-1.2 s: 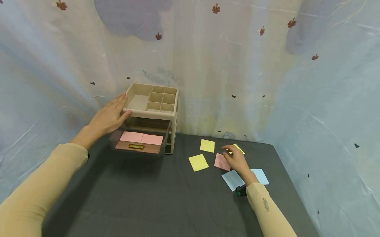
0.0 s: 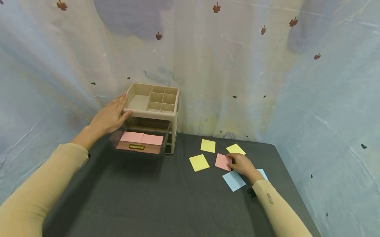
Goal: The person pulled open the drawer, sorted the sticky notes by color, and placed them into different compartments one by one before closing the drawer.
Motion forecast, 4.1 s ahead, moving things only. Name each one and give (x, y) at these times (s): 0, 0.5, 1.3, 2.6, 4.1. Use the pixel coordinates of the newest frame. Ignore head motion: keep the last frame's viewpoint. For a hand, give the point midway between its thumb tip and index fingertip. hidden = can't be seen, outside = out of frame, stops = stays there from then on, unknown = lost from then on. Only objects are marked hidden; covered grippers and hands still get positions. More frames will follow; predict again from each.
pink sticky note pad: (223, 162) (224, 161) (223, 162) (213, 150) (177, 130)
right hand: (225, 161) (225, 159) (226, 157) (218, 147) (184, 128)

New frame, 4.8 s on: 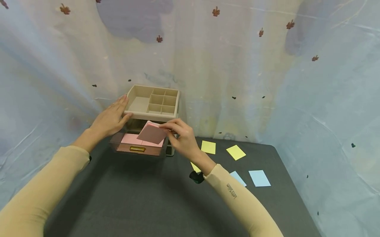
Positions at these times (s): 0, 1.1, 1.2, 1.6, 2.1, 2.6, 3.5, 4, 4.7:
pink sticky note pad: (153, 133) (148, 135) (148, 135) (147, 137) (146, 137) (147, 138) (153, 133) stops
right hand: (159, 129) (148, 131) (148, 130) (145, 133) (145, 133) (143, 135) (144, 130) (147, 136) (136, 154)

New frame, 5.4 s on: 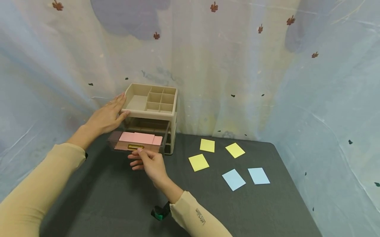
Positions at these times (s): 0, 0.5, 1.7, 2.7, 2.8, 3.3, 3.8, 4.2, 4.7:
translucent drawer with gold handle: (140, 140) (140, 140) (140, 135) (145, 129) (145, 128) (147, 125) stops
right hand: (130, 152) (131, 150) (133, 144) (139, 135) (139, 134) (142, 129) (144, 125) (144, 125) (143, 129)

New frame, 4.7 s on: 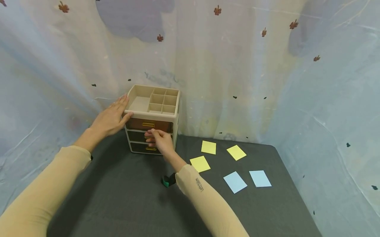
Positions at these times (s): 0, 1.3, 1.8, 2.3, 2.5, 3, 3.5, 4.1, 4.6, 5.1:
translucent drawer with gold handle: (146, 137) (149, 137) (149, 137) (148, 138) (148, 139) (147, 141) (146, 145) (144, 150) stops
right hand: (146, 131) (148, 138) (148, 140) (146, 142) (146, 144) (143, 148) (141, 155) (138, 163) (138, 165) (138, 167)

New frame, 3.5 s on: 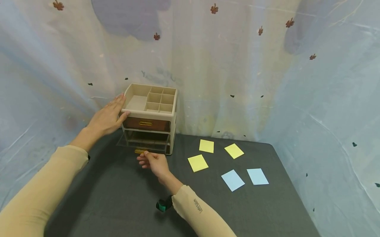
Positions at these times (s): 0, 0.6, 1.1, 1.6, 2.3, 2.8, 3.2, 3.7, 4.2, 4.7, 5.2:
right hand: (138, 155) (136, 162) (135, 164) (136, 166) (151, 165) (169, 161) (185, 157) (195, 156) (196, 157) (197, 160) (197, 161)

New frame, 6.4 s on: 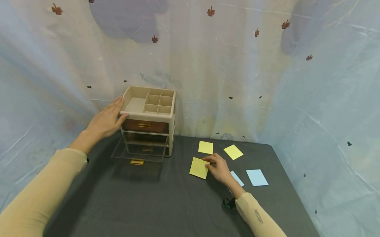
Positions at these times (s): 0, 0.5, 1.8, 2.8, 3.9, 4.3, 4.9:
yellow sticky note pad: (200, 168) (197, 163) (168, 143) (138, 148) (127, 155) stops
right hand: (202, 163) (201, 159) (174, 140) (141, 143) (127, 150) (128, 149) (132, 149)

